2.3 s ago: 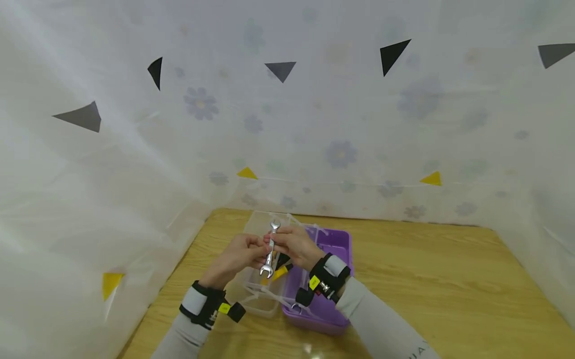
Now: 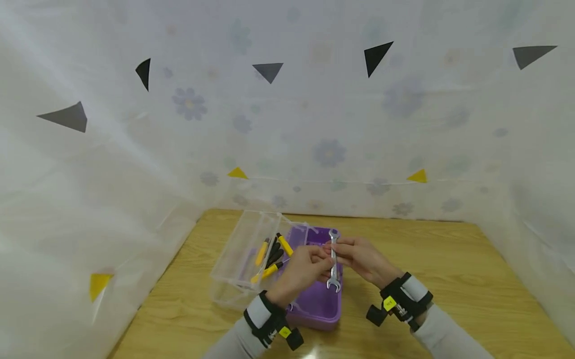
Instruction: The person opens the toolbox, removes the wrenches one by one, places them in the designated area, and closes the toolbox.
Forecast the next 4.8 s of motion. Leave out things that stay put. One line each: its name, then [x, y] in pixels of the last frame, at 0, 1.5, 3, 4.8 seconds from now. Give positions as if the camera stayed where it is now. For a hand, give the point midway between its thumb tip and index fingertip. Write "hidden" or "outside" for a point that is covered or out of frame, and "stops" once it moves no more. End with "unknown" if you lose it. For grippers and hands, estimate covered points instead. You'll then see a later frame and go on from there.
large silver open-ended wrench: [334, 261] [379, 282] [421, 309] [435, 325]
left hand: [337, 262] [384, 283] [425, 311] unknown
right hand: [333, 246] [377, 264] [415, 295] [435, 309]

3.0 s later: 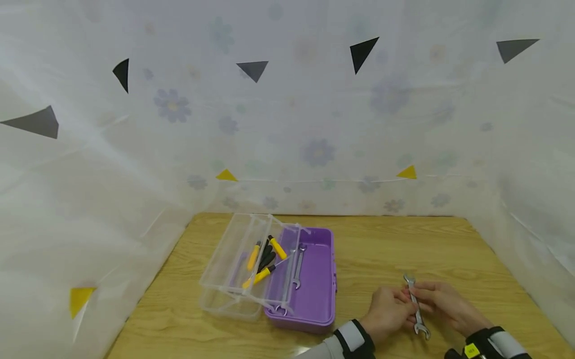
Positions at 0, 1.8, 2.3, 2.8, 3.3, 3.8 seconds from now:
large silver open-ended wrench: [416, 306] [430, 321] [430, 321] [430, 321] [431, 323] hidden
right hand: [410, 291] [429, 304] [431, 305] [430, 305] [424, 288] [382, 256]

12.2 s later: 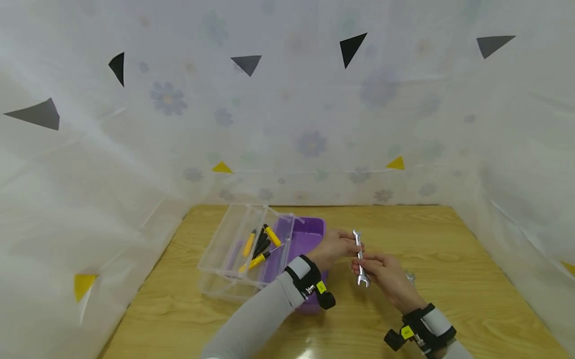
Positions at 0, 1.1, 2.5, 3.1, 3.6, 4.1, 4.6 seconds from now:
smaller silver open-ended wrench: hidden [393, 290] [400, 301] [400, 300] [400, 300] [401, 299] [401, 304]

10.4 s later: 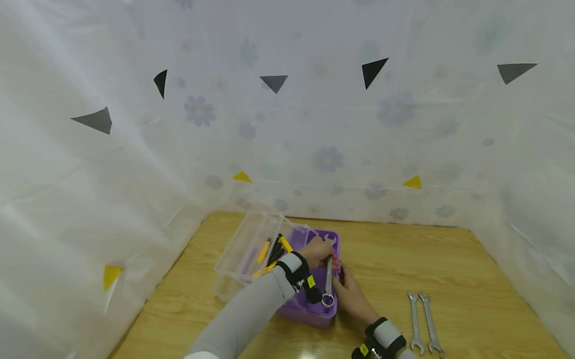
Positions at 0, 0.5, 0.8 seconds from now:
right hand: [338, 266] [349, 251] unknown

